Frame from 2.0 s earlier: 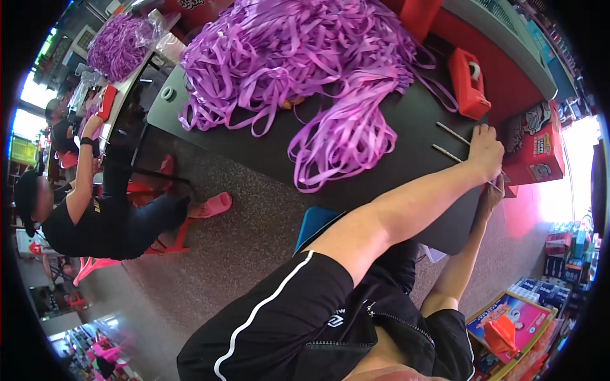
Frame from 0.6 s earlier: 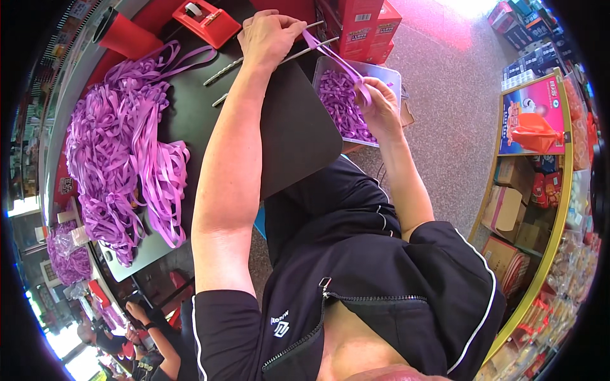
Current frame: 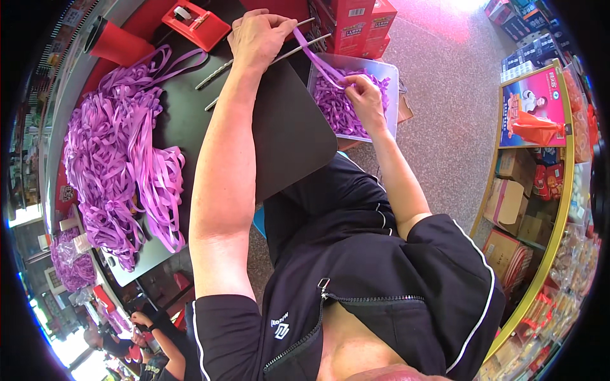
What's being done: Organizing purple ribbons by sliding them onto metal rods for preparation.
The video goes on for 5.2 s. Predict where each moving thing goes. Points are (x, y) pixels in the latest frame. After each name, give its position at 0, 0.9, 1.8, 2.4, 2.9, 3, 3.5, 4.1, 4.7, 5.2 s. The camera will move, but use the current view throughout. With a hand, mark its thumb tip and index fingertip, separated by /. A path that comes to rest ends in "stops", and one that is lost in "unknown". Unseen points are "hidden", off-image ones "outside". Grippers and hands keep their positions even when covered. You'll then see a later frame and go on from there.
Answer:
purple ribbon: (315, 59) (300, 48) (300, 48) (297, 51) (301, 58) (302, 59) (315, 71) (319, 54) (323, 64) (319, 55)
right hand: (349, 92)/(347, 83) (302, 43)/(290, 35) (312, 71)/(313, 69) (303, 81)/(305, 77) (312, 93)/(310, 86) (313, 93)/(311, 88) (341, 119)/(340, 113) (353, 81)/(344, 82) (358, 117)/(361, 114) (349, 85)/(343, 84)

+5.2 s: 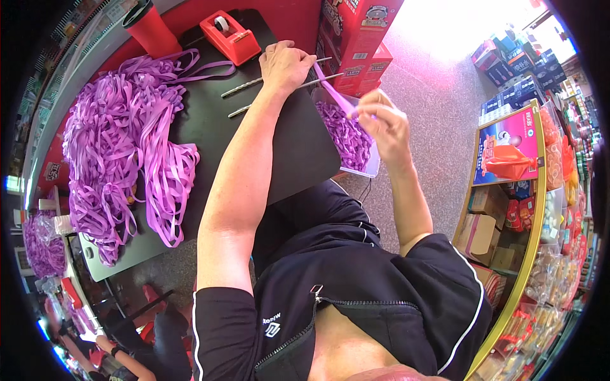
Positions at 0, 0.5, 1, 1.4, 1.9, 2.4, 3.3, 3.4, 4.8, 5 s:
purple ribbon: (332, 90) (324, 52) (326, 75) (337, 101) (327, 104) (330, 96) (313, 62) (314, 63) (320, 76) (320, 75)
left hand: (313, 59)/(307, 59) (310, 61)/(309, 61) (315, 60)/(306, 61) (312, 61)/(304, 61) (312, 61)/(303, 60) (311, 61)/(303, 60) (299, 70)/(305, 60) stops
right hand: (357, 116)/(352, 115) (330, 6)/(313, 16) (372, 53)/(349, 61) (370, 148)/(361, 145) (350, 156)/(345, 150) (359, 139)/(350, 131) (311, 31)/(298, 39) (312, 34)/(300, 42) (335, 91)/(324, 96) (341, 85)/(326, 93)

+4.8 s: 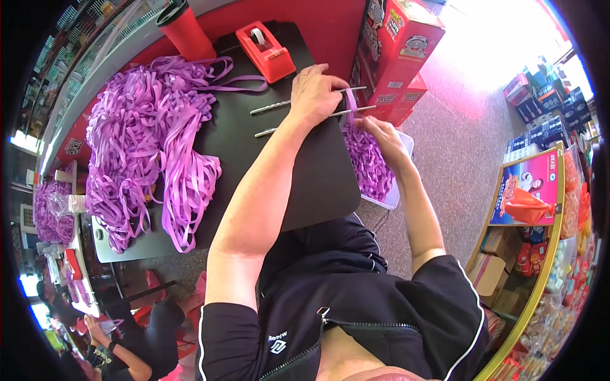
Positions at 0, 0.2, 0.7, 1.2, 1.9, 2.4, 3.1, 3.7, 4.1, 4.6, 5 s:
left hand: (335, 94)/(343, 85) (334, 92)/(343, 78) (354, 95)/(357, 101) (322, 76)/(346, 83) (320, 77)/(355, 74) (323, 76)/(354, 78) (320, 75)/(359, 67) (317, 74)/(362, 66) (313, 72)/(362, 66) (312, 80)/(350, 84) (311, 83)/(347, 92)
right hand: (365, 120)/(353, 123) (372, 115)/(356, 121) (373, 108)/(357, 117) (382, 100)/(376, 94) (275, 33)/(283, 42) (290, 36)/(298, 44) (291, 51)/(298, 56) (292, 50)/(298, 51) (292, 57)/(300, 60) (370, 84)/(352, 76) (367, 104)/(353, 92)

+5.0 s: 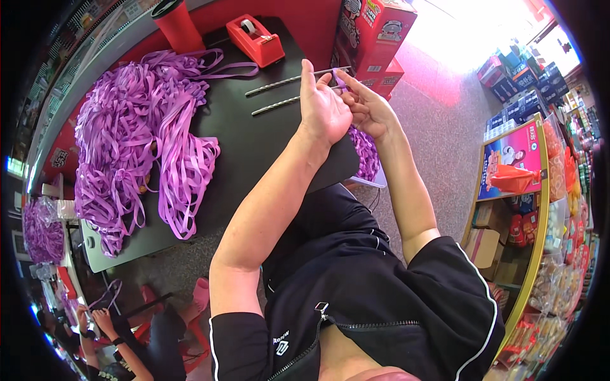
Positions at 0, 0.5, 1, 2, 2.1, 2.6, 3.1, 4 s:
left hand: (303, 63)/(333, 74) (304, 58)/(338, 79) (310, 51)/(340, 81) (310, 49)/(346, 82) (311, 49)/(346, 82) (308, 49)/(345, 84) (314, 56)/(327, 78) (311, 55)/(336, 67)
right hand: (353, 82)/(338, 73) (350, 86)/(335, 77) (356, 83)/(340, 79) (350, 74)/(348, 80) (346, 73)/(344, 80) (343, 82)/(335, 85) (327, 87)/(320, 88) (334, 80)/(346, 79)

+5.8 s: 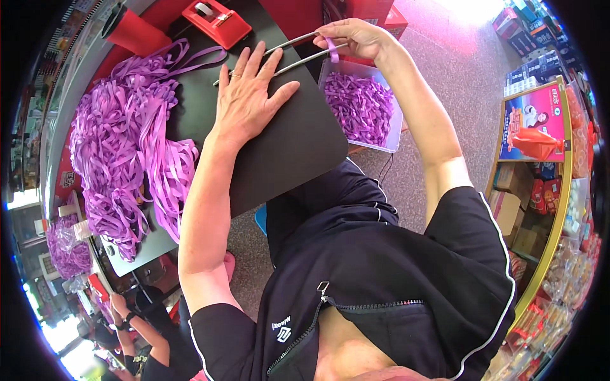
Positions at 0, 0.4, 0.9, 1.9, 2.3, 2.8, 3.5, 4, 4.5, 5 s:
purple ribbon: hidden hidden hidden hidden hidden hidden (180, 88) (126, 112) (123, 123) (112, 129)
right hand: (319, 30)/(312, 33) (324, 36)/(320, 48) (325, 31)/(319, 35) (397, 102)/(397, 98) (429, 168)/(431, 164) (395, 58)/(391, 55) (179, 81)/(177, 74) (116, 87)/(120, 98) (117, 111)/(124, 126) (126, 105)/(124, 119)

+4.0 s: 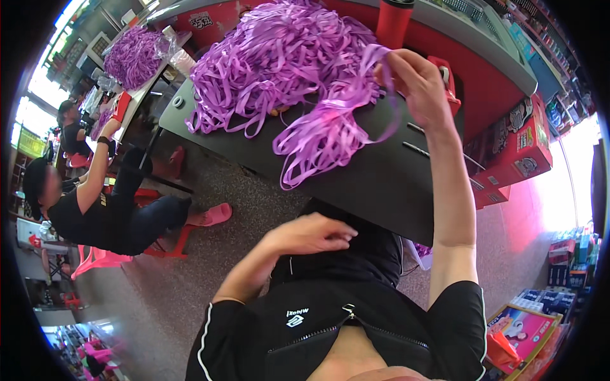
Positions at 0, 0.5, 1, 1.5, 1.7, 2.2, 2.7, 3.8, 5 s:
purple ribbon: (378, 71) (367, 71) (349, 59) (512, 119) (515, 223) (494, 204) (473, 179) (466, 178) (454, 179)
left hand: (344, 243)/(351, 228) (360, 73)/(357, 65) (297, 36)/(303, 39) (273, 58)/(282, 65) (291, 70)/(296, 71) (486, 132)/(483, 115) (482, 146)/(486, 141) (478, 162)/(479, 159) (475, 161)/(474, 155)
right hand: (399, 55)/(386, 60) (376, 63)/(363, 73) (388, 72)/(371, 71) (575, 157)/(576, 144) (560, 184)/(551, 162) (492, 177)/(487, 178) (486, 172)/(485, 164) (468, 174)/(463, 166) (441, 210)/(438, 206)

